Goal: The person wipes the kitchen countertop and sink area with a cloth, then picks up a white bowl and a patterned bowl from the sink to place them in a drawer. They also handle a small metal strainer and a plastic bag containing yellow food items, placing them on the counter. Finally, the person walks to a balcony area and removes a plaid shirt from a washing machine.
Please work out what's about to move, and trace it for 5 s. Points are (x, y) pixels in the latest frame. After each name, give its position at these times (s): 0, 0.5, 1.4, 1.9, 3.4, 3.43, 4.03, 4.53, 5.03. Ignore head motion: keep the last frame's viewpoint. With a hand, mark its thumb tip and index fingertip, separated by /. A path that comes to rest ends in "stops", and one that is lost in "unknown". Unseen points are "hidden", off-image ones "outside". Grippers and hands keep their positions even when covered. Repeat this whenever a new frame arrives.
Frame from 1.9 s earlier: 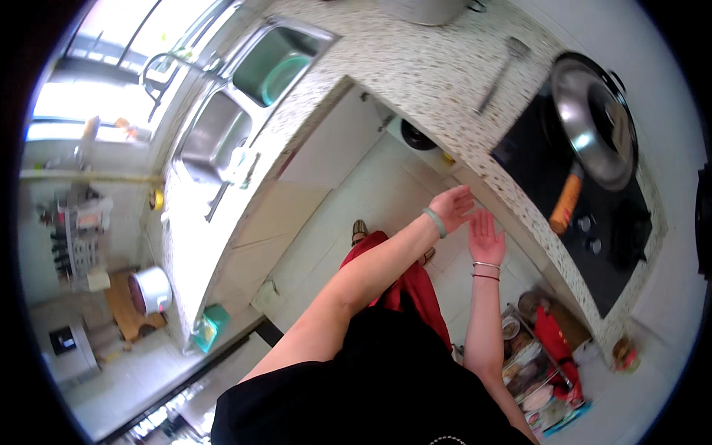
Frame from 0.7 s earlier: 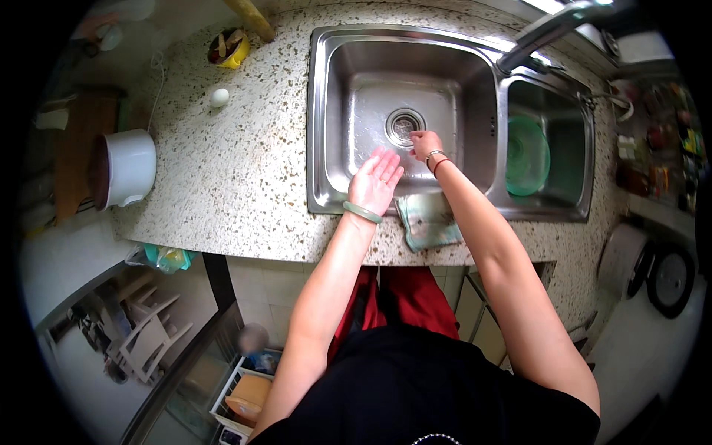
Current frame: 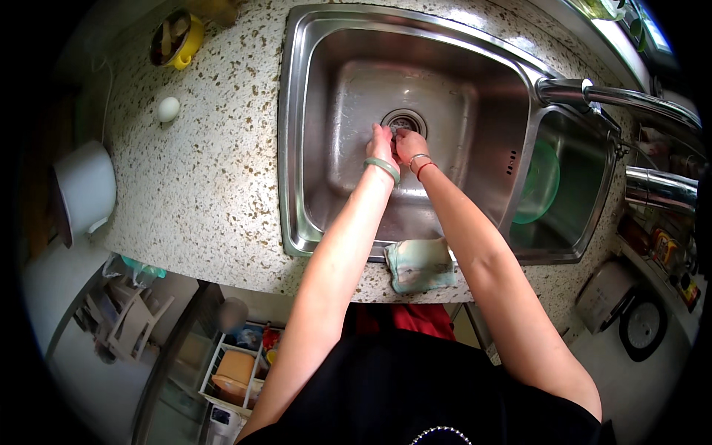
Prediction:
small metal sink strainer: (403, 129) (399, 133) (125, 294) (123, 280) (132, 276) stops
left hand: (372, 121)/(386, 126) (370, 122)/(379, 126) (129, 278)/(134, 260) (130, 269)/(134, 258) stops
right hand: (397, 136)/(394, 133) (396, 145)/(395, 142) (147, 294)/(142, 288) (136, 279)/(130, 274) (152, 282)/(141, 269) (153, 282)/(141, 269) (152, 282)/(137, 269) (150, 284)/(137, 274) (150, 288)/(141, 278)

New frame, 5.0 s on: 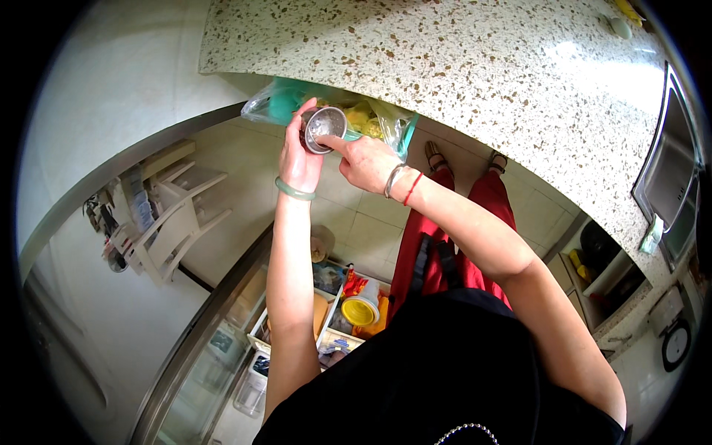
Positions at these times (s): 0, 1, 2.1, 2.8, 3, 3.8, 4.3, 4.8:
left hand: (295, 115)/(314, 100) (299, 123)/(316, 109) (308, 116)/(323, 113) (304, 118)/(321, 117) (295, 123)/(317, 119) (301, 122)/(323, 120) (287, 124)/(313, 113) (296, 123)/(325, 111)
right hand: (344, 164)/(323, 142) (342, 174)/(327, 145) (356, 163)/(340, 133) (358, 164)/(345, 126) (363, 166)/(351, 124) (373, 165)/(361, 124) (374, 165)/(363, 127) (339, 154)/(341, 151)

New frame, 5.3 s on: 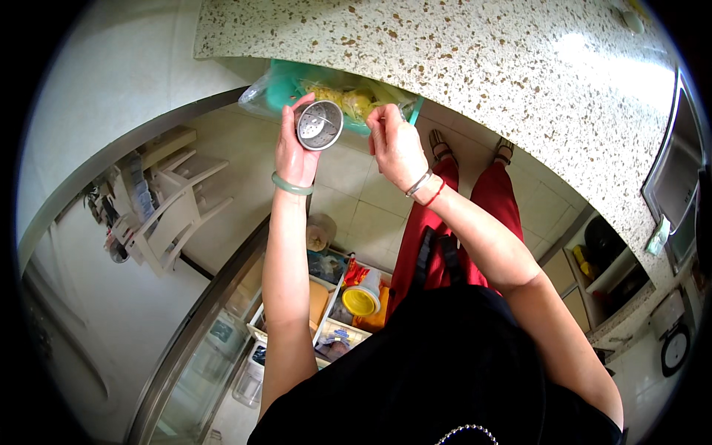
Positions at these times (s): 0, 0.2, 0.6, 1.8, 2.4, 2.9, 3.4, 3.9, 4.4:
small metal sink strainer: (318, 125) (319, 123) (329, 119) (340, 122) (338, 125) (332, 124) (327, 124) (333, 131) (332, 129)
left hand: (283, 109)/(309, 95) (281, 109)/(308, 95) (290, 105)/(318, 91) (308, 109)/(332, 98) (306, 116)/(324, 105) (306, 117)/(320, 105) (294, 120)/(310, 107) (301, 121)/(324, 110) (302, 121)/(320, 109)
right hand: (371, 126)/(374, 118) (372, 124)/(370, 102) (346, 153)/(322, 125) (359, 148)/(341, 135) (353, 155)/(338, 126) (365, 150)/(346, 121) (371, 147)/(355, 114) (360, 158)/(339, 135) (361, 154)/(347, 121)

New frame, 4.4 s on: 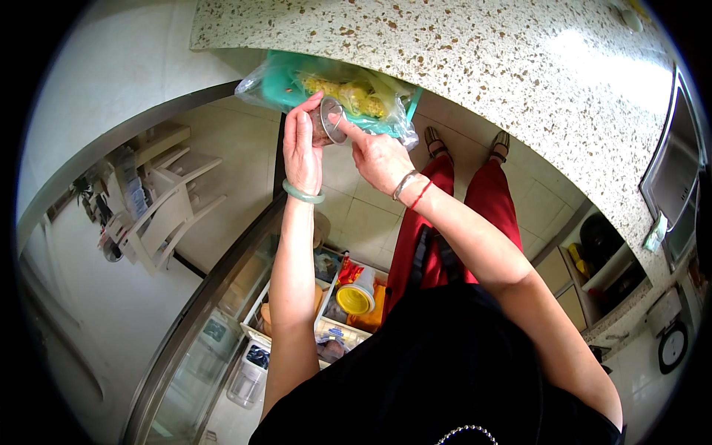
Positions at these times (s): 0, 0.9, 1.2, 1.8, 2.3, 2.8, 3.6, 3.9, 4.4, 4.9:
small metal sink strainer: (328, 121) (317, 129) (326, 132) (418, 114) (574, 107) (576, 106) (577, 113) stops
left hand: (299, 113)/(317, 101) (279, 123)/(304, 106) (282, 126)/(307, 109) (367, 84)/(401, 70) (559, 94)/(552, 77) (560, 89)/(552, 77) (559, 80)/(557, 72) (544, 75)/(535, 69) (356, 97)/(334, 90) (364, 108)/(304, 114)
right hand: (357, 147)/(343, 114) (358, 116)/(362, 123) (364, 126)/(360, 119) (447, 108)/(458, 122) (584, 114)/(579, 132) (585, 108)/(580, 115) (583, 103)/(582, 100) (594, 108)/(594, 105) (401, 116)/(400, 113) (429, 100)/(425, 109)

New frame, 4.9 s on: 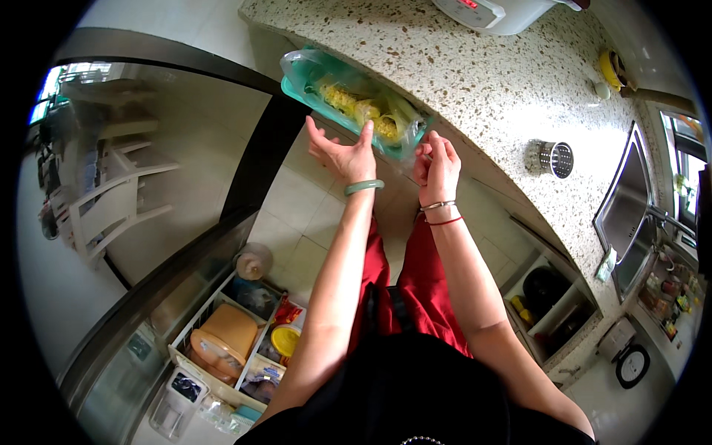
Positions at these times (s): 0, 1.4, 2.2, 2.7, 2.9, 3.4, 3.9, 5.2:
teal bin with plastic liner and corn scraps: (354, 107) (284, 134) (272, 139) stops
cream cabinet door: hidden (290, 48) (310, 132) stops
green and white packet of filter nets: hidden hidden (368, 17) (369, 60) (383, 88) (380, 110) (383, 123) (397, 161)
left hand: (369, 128)/(312, 117) (341, 133)/(346, 121) (316, 79)/(318, 66) (344, 67)/(340, 65) (367, 85)/(353, 79) (362, 103)/(364, 96) (361, 106)/(379, 105) (370, 134)/(395, 131)
right hand: (435, 131)/(429, 138) (345, 133)/(340, 138) (377, 17)/(379, 22) (384, 76)/(389, 76) (401, 120)/(405, 118) (415, 137)/(413, 136) (414, 153)/(411, 154) (429, 142)/(427, 154)

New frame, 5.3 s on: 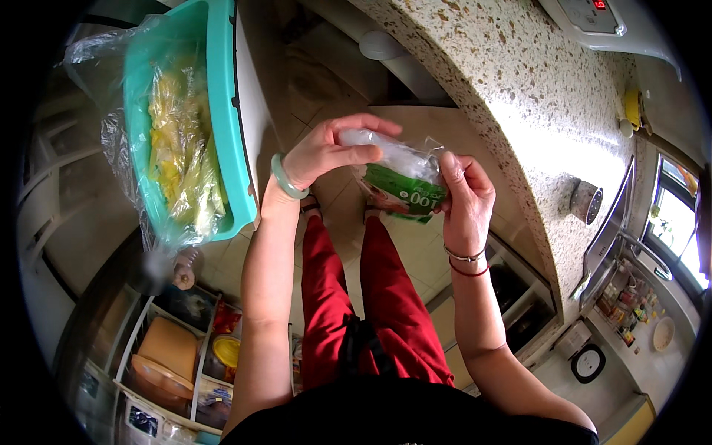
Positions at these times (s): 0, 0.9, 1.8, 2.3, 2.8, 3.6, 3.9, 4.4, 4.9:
green and white packet of filter nets: (395, 176) (392, 173) (372, 172) (372, 177) (376, 172) (379, 171) (368, 174) (361, 174) (361, 174)
left hand: (370, 138)/(390, 131) (373, 154)/(372, 153) (348, 111)/(365, 131) (343, 106)/(362, 127) (344, 120)/(357, 133) (354, 143)/(348, 142) (364, 143)/(360, 139) (365, 137)/(366, 133) (364, 129)/(369, 127)
right hand: (449, 156)/(438, 170) (453, 165)/(452, 159) (439, 173)/(440, 156) (471, 172)/(462, 156) (453, 176)/(455, 160) (445, 176)/(423, 177) (402, 203)/(402, 206) (405, 204)/(393, 190) (407, 186)/(404, 176)

